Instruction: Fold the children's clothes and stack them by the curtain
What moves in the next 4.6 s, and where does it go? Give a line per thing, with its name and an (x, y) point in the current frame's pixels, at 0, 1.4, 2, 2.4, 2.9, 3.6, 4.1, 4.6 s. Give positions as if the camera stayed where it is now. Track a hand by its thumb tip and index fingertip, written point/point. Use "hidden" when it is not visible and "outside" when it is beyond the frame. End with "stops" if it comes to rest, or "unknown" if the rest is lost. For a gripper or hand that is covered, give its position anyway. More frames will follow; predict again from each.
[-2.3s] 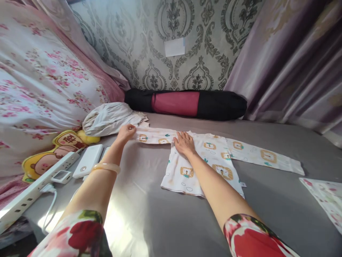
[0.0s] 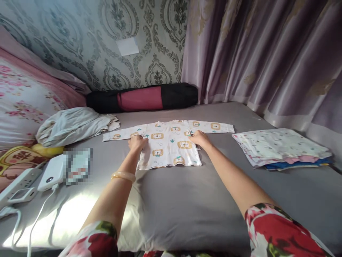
right hand: (188, 137)/(192, 138) (190, 134)/(193, 135) (194, 133)/(194, 136) (194, 146)/(193, 141) (197, 155)/(194, 150) (177, 154)/(175, 146) (171, 137)/(172, 131) (173, 128)/(175, 123)

